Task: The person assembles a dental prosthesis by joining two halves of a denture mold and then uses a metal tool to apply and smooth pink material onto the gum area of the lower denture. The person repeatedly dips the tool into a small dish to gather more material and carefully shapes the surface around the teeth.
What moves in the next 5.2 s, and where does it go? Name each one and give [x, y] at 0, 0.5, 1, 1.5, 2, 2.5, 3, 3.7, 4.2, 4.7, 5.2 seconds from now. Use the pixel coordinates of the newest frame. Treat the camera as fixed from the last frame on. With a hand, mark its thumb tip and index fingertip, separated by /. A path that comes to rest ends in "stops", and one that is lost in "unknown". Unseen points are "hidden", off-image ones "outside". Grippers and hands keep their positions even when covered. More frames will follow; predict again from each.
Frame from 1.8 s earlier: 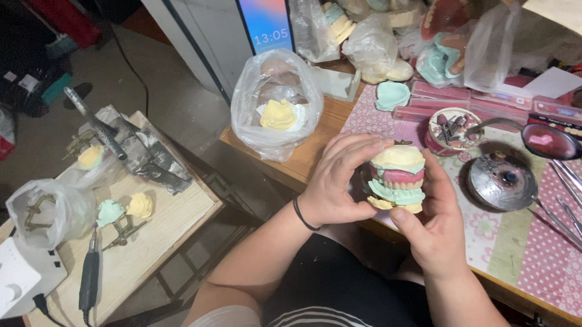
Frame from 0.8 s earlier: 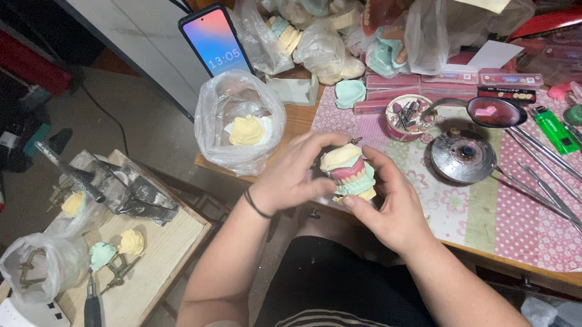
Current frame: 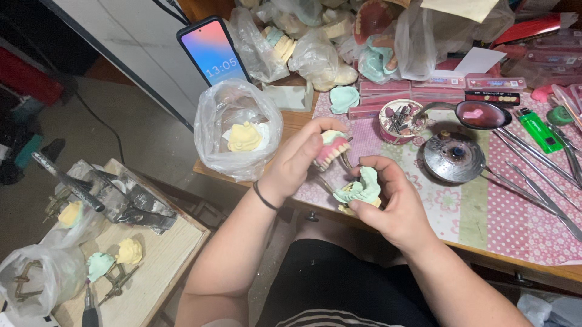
metal articulator with pink wax denture and yellow plaster: [338, 171] [324, 173] [266, 187] [298, 182] [377, 191] [409, 210] [428, 203] [403, 121] [398, 125] stops
mint green lower dental cast: [360, 189] [393, 157] [310, 143] [316, 139] stops
slim metal wax spatula: [523, 193] [523, 193] [523, 193] [523, 193] [523, 193] [523, 193] hidden hidden [534, 183] [515, 178] [560, 160]
left hand: [318, 133]/[344, 126] [283, 139]/[315, 127] [204, 146]/[248, 137] [237, 150]/[280, 142] [303, 165]/[362, 165] [404, 211]/[421, 209] [419, 226]/[442, 208] [413, 131]/[416, 142] [403, 134]/[405, 126] [399, 134]/[400, 118] [400, 134]/[401, 116]
right hand: [349, 209]/[360, 164] [382, 170]/[413, 134] [306, 157]/[318, 127] [317, 256]/[344, 180] [412, 237]/[412, 195] [468, 243]/[438, 208] [506, 175]/[462, 127] [544, 199]/[530, 176] [530, 174]/[500, 159] [510, 173]/[498, 166] [557, 155]/[549, 150]

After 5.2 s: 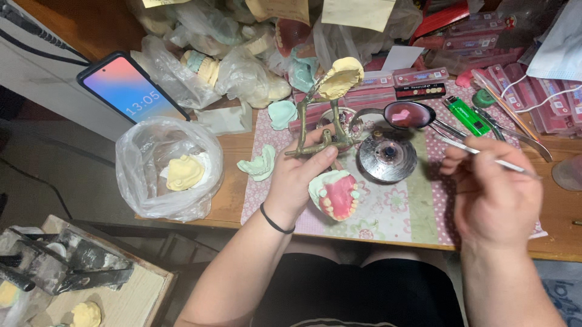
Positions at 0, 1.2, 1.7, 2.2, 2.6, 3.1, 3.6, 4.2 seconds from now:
slim metal wax spatula: [482, 155] [483, 149] [450, 162] [423, 208] [425, 217] [483, 138] [478, 137] [420, 205]
right hand: [479, 150]/[472, 145] [498, 148]/[478, 141] [470, 163]/[453, 156] [431, 209]/[412, 204] [426, 222]/[413, 213] [495, 131]/[478, 132] [493, 134]/[478, 131] [427, 207]/[410, 201]

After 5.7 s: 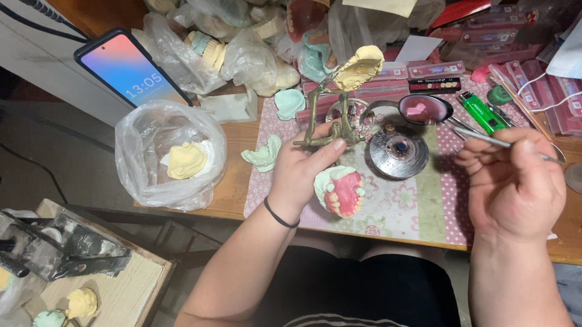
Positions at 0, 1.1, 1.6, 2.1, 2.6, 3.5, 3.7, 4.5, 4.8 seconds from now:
slim metal wax spatula: [505, 144] [429, 220] [427, 238] [488, 187] [464, 161] [465, 162] [464, 162] [435, 211] [436, 212]
right hand: [521, 141]/[501, 137] [441, 231]/[425, 215] [435, 247]/[420, 237] [493, 180]/[473, 175] [477, 155]/[460, 155] [481, 158]/[462, 155] [481, 158]/[462, 155] [444, 218]/[428, 206] [443, 219]/[428, 208]

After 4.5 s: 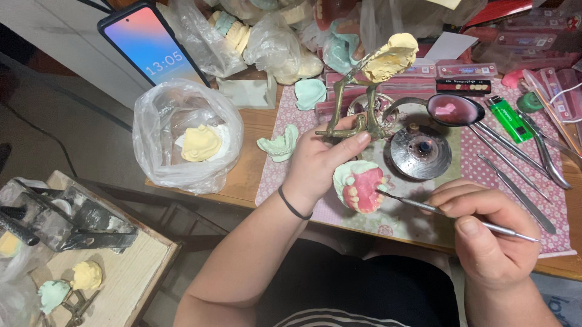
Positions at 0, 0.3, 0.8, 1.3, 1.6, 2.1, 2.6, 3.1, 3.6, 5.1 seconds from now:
slim metal wax spatula: [457, 216] [458, 217] [537, 143] [534, 151] [462, 190] [461, 200] [527, 139] [508, 165] [451, 208] [497, 191]
right hand: [467, 224]/[449, 210] [466, 225]/[449, 212] [561, 134]/[530, 133] [556, 143]/[525, 142] [479, 186]/[453, 183] [469, 202]/[454, 193] [555, 130]/[521, 128] [536, 156]/[504, 157] [460, 213]/[437, 205] [507, 191]/[478, 179]

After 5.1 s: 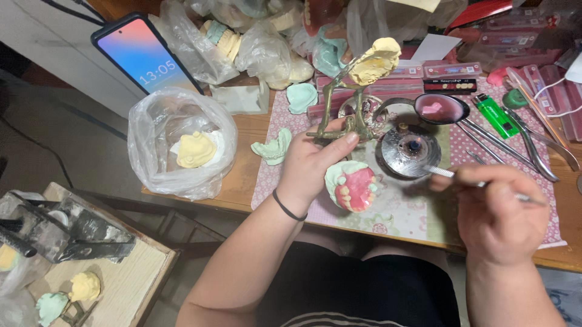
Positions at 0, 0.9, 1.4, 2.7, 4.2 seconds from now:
slim metal wax spatula: [484, 185] [480, 162] [480, 163] [480, 163] [443, 195]
right hand: [493, 184]/[466, 174] [496, 156]/[474, 154] [497, 156]/[475, 154] [494, 158]/[474, 155] [449, 201]/[429, 189]

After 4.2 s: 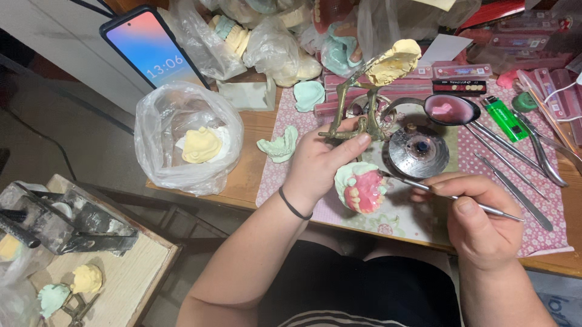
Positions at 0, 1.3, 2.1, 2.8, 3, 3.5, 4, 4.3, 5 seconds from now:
slim metal wax spatula: [452, 197] [446, 208] [520, 144] [452, 190] [439, 192] [440, 198] [443, 199] [448, 196] [456, 196]
right hand: [459, 203]/[438, 191] [444, 211]/[423, 202] [535, 140]/[511, 134] [462, 195]/[440, 184] [443, 200]/[423, 186] [443, 205]/[425, 194] [450, 206]/[431, 194] [453, 203]/[434, 191] [463, 201]/[444, 188]

